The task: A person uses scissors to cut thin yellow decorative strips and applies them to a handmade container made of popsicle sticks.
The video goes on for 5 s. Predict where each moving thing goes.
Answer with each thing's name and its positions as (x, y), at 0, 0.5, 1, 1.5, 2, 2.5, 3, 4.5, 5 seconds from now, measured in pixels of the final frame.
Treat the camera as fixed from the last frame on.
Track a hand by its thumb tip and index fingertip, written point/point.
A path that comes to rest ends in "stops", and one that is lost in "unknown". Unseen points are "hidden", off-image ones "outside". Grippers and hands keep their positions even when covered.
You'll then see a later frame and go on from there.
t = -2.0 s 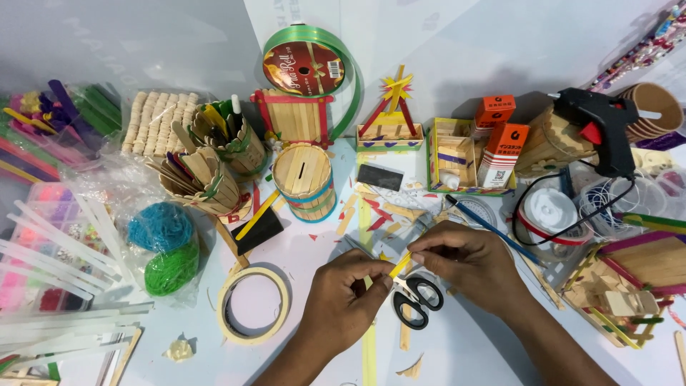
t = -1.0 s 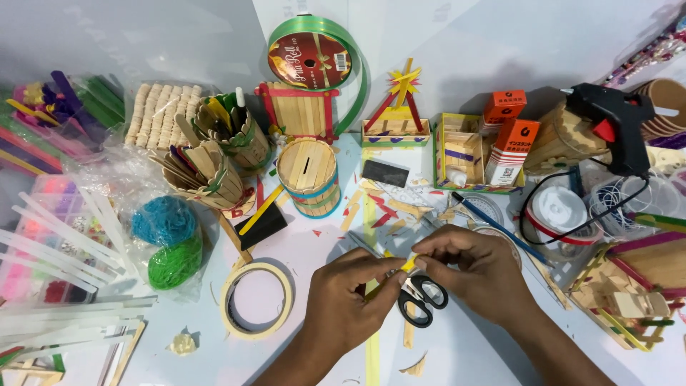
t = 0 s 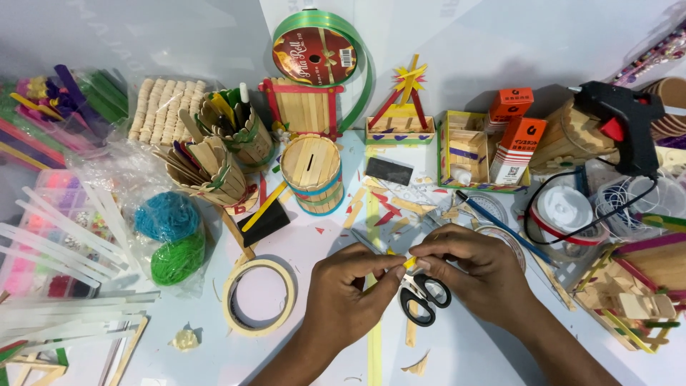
thin yellow strip: (408, 264) (402, 274) (405, 275) (389, 293) (389, 293) (408, 262) (390, 243) (394, 245) (410, 272)
curled white paper strip: (411, 283) (411, 283) (411, 283) (411, 283) (411, 283) (411, 283) (403, 279) (384, 184) (384, 184)
left hand: (400, 270)/(405, 259) (394, 270)/(400, 277) (398, 274)/(404, 277) (400, 277)/(405, 276) (400, 272)/(406, 278) (398, 274)/(401, 278) (381, 259)/(381, 265) (387, 261)/(388, 265) (404, 277)/(407, 276)
right hand: (422, 264)/(410, 250) (420, 267)/(406, 255) (418, 270)/(405, 260) (420, 272)/(406, 263) (420, 272)/(407, 263) (424, 267)/(411, 243) (417, 306)/(416, 277) (423, 268)/(418, 252) (432, 272)/(416, 260)

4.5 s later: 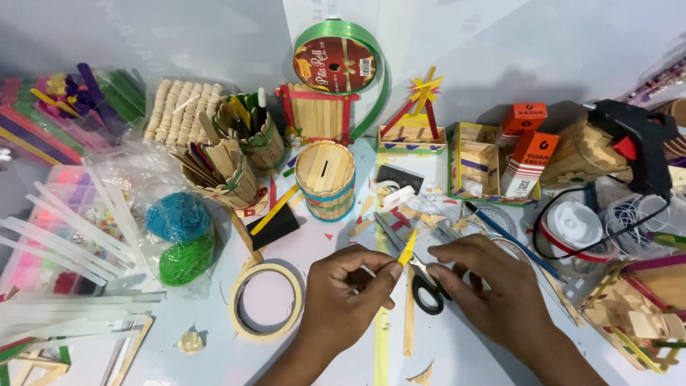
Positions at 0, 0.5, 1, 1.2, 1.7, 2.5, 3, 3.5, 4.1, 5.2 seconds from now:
thin yellow strip: (406, 253) (422, 281) (419, 286) (420, 285) (420, 284) (420, 281) (418, 283) (419, 281) (422, 270) (417, 286)
left hand: (399, 269)/(400, 273) (416, 286)/(418, 285) (419, 295)/(420, 281) (414, 289)/(420, 280) (411, 283)/(421, 277) (412, 285)/(422, 276) (412, 293)/(423, 273) (415, 287)/(420, 278) (407, 278)/(413, 271) (418, 293)/(420, 284)
right hand: (434, 278)/(430, 261) (443, 281)/(429, 270) (444, 281)/(425, 271) (442, 282)/(424, 271) (442, 283)/(425, 265) (438, 285)/(426, 267) (438, 285)/(431, 267) (432, 287)/(427, 271) (451, 262)/(449, 241) (425, 285)/(425, 289)

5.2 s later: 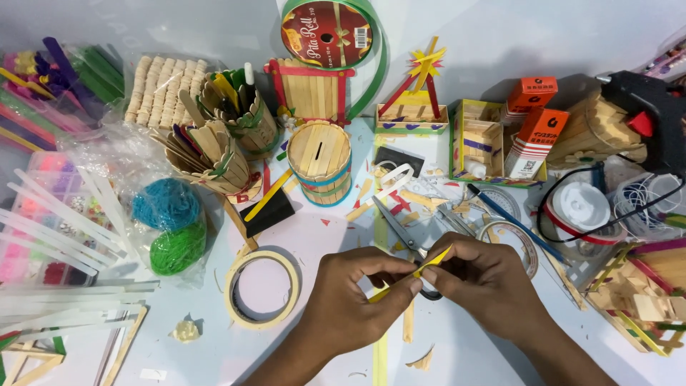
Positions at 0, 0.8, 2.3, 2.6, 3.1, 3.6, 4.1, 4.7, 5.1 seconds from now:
thin yellow strip: (416, 273) (392, 246) (379, 245) (381, 244) (379, 243) stops
black-handled scissors: (414, 250) (416, 256) (398, 264) stops
left hand: (417, 281)/(419, 272) (387, 255)/(387, 255) (378, 249)/(377, 248) (381, 250)/(379, 248) (379, 249)/(377, 246) stops
right hand: (424, 272)/(424, 276) (423, 278)/(428, 248) (412, 309)/(406, 285) (408, 304)/(409, 281) (403, 304)/(405, 283) (402, 305)/(405, 287) (401, 302)/(405, 286) (401, 304)/(402, 288) (402, 304)/(410, 290)

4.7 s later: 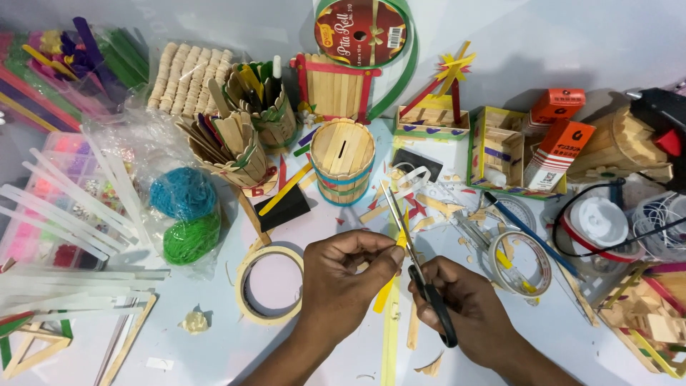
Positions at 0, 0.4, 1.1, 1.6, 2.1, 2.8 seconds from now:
thin yellow strip: (400, 244) (398, 243) (399, 249) (398, 249) (400, 256) (415, 269)
black-handled scissors: (416, 266) (416, 265) (421, 270) (422, 269) (425, 273) (474, 245)
left hand: (401, 252)/(398, 249) (398, 251)/(396, 248) (398, 256)/(396, 252) (397, 256)/(396, 252) (402, 263)/(399, 259) (408, 276)/(408, 275)
right hand: (418, 307)/(418, 291) (419, 307)/(425, 294) (425, 309)/(429, 295) (429, 309)/(434, 297) (436, 313)/(432, 298) (439, 289)/(442, 260)

